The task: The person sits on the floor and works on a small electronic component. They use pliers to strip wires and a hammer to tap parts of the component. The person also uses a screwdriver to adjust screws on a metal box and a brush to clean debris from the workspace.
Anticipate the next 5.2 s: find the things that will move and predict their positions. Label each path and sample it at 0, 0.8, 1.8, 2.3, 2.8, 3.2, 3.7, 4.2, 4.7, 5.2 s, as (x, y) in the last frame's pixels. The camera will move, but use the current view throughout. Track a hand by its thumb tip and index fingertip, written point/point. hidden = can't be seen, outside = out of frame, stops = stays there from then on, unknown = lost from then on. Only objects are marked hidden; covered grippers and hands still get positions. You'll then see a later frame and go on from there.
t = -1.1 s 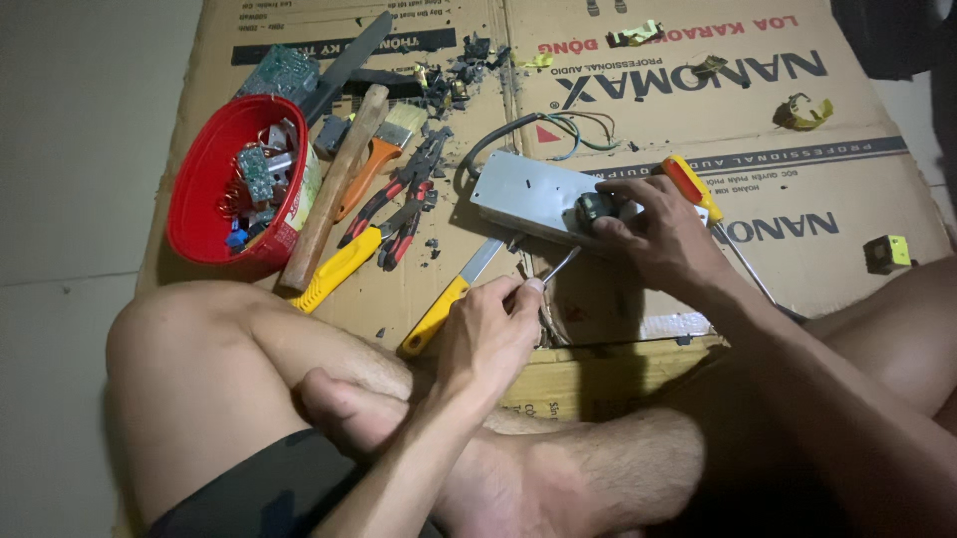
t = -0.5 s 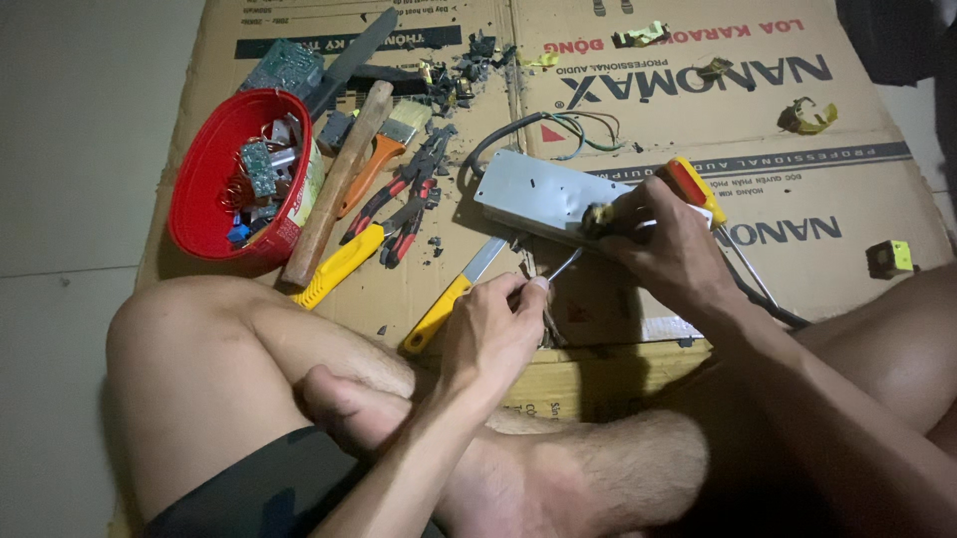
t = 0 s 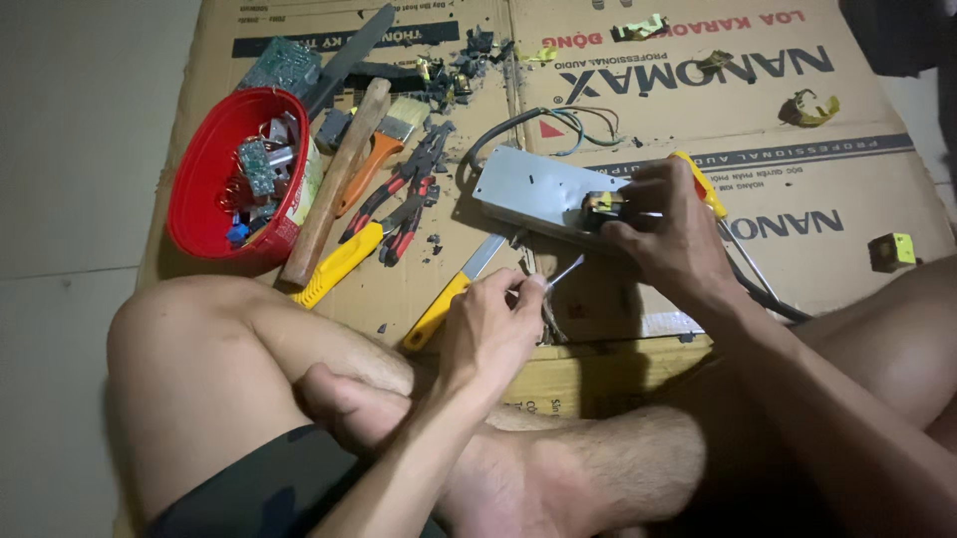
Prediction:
small black transformer with yellow tape: (601, 209) (593, 211) (590, 213) (583, 212) (581, 212) (596, 204) (600, 208) (588, 211) stops
wooden-handled screwdriver: (541, 290) (587, 202) (589, 209) (583, 203) (572, 192) (580, 175) (655, 122) (652, 144) (663, 144) (674, 145)
wooden-handled hammer: (339, 170) (339, 170) (339, 170) (339, 170) (339, 170) (339, 170) (339, 170) (344, 166) (347, 156) (358, 159)
left hand: (541, 284)/(538, 295) (578, 217)/(560, 242) (597, 211)/(590, 232) (563, 205)/(560, 244) (571, 175)/(542, 186) (606, 163)/(580, 178) (481, 230)/(468, 249) (382, 243)/(363, 226) (373, 212)/(347, 190) (393, 174)/(347, 164)
right hand: (602, 226)/(638, 174) (611, 225)/(618, 201) (593, 235)/(609, 207) (588, 232)/(608, 212) (588, 230)/(602, 211) (581, 205)/(603, 170) (610, 173)/(608, 178) (622, 183)/(629, 172) (625, 179)/(626, 177) (645, 182)/(638, 182)

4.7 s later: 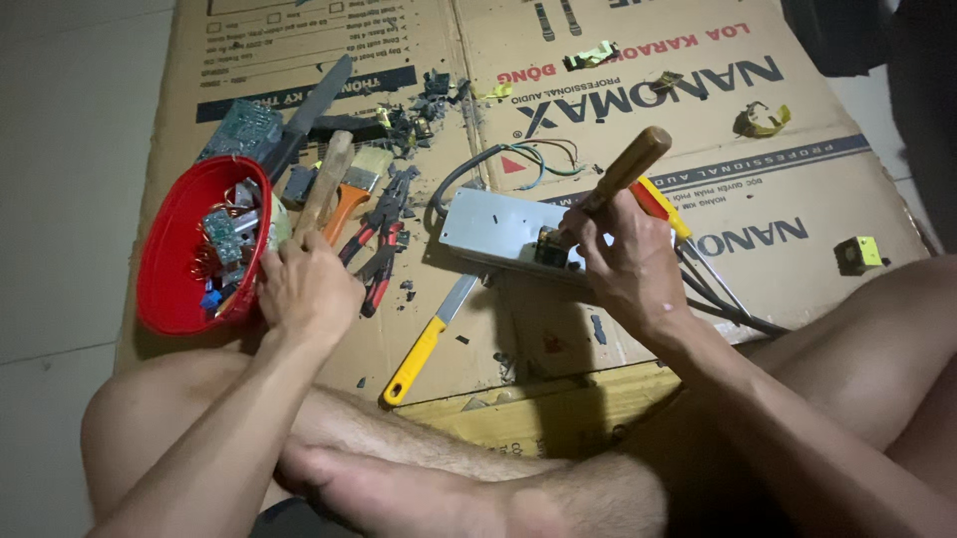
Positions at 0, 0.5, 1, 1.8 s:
wooden-handled screwdriver: (612, 181) (624, 180) (605, 178) (585, 176)
wooden-handled hammer: (316, 209) (331, 208) (418, 227) (467, 249)
left hand: (341, 268)/(315, 247) (358, 229)/(313, 222) (452, 213)/(446, 238) (467, 241)/(471, 274)
right hand: (580, 218)/(581, 215) (601, 218)/(594, 218) (584, 218)/(595, 218) (574, 219)/(574, 224)

